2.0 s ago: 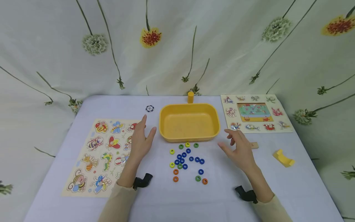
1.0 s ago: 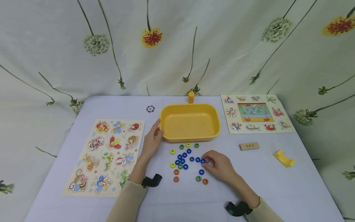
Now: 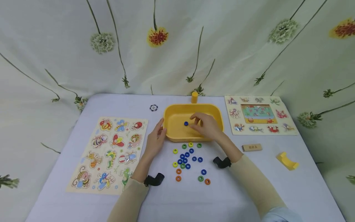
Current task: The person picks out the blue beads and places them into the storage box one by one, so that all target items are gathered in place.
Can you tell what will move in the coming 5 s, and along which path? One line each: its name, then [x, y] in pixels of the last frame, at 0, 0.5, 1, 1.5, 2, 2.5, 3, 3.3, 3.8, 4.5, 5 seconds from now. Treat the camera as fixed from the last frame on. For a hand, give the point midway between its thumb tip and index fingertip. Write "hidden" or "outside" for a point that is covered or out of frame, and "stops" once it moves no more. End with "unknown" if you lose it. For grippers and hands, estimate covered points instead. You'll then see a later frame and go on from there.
blue ring bead: [200, 160] [200, 160] [200, 159] [196, 118] [190, 122] stops
blue ring bead: [194, 158] [194, 158] [194, 158] [194, 158] [194, 158] [194, 158] [194, 158] [194, 158] [198, 124] [194, 121] [193, 120]
right hand: [183, 123] [192, 159] [192, 160] [188, 122] [185, 120] [185, 156] [185, 159] [185, 159] [190, 126] [187, 121] [188, 137]

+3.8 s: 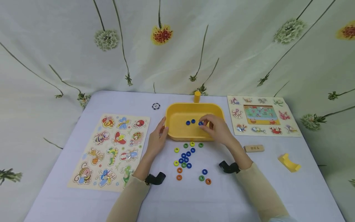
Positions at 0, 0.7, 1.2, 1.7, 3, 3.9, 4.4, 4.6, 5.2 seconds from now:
blue ring bead: [193, 150] [193, 150] [193, 150] [193, 150] [196, 121] [191, 124] stops
right hand: [192, 125] [189, 120] [190, 136] [184, 149] [187, 122] [185, 144] [180, 155] [180, 154] [179, 151]

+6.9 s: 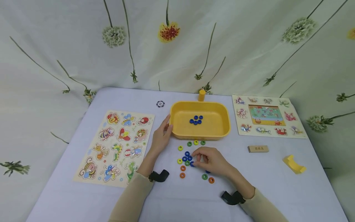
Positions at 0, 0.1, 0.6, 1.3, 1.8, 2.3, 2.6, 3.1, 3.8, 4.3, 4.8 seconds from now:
blue ring bead: [192, 164] [192, 164] [193, 164] [204, 123] [197, 123] stops
blue ring bead: [190, 158] [190, 158] [190, 158] [190, 158] [190, 158] [190, 158] [190, 158] [190, 158] [189, 157] [189, 157] [203, 119]
right hand: [186, 160] [187, 160] [185, 164] [195, 125] [190, 124] [193, 126] [187, 147] [182, 156] [181, 158] [181, 157] [194, 121]

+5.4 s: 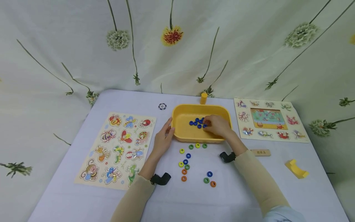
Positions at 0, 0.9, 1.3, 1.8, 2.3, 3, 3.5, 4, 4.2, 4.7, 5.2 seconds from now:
blue ring bead: [188, 156] [188, 156] [189, 155] [187, 156] [195, 138] [207, 120] stops
right hand: [196, 127] [180, 154] [180, 155] [180, 156] [187, 140] [198, 121] [199, 122] [181, 151] [178, 155] [177, 159] [177, 160]

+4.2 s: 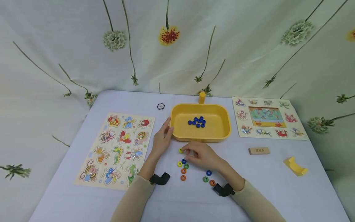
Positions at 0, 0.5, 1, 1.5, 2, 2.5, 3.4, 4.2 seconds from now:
blue ring bead: [184, 162] [184, 162] [184, 160] [196, 125] [192, 127] stops
blue ring bead: [209, 173] [209, 173] [209, 173] [209, 173] [209, 173] [209, 173] [209, 172] [209, 137]
right hand: [176, 154] [175, 159] [176, 160] [189, 127] [186, 127] [199, 140] [201, 169] [200, 138]

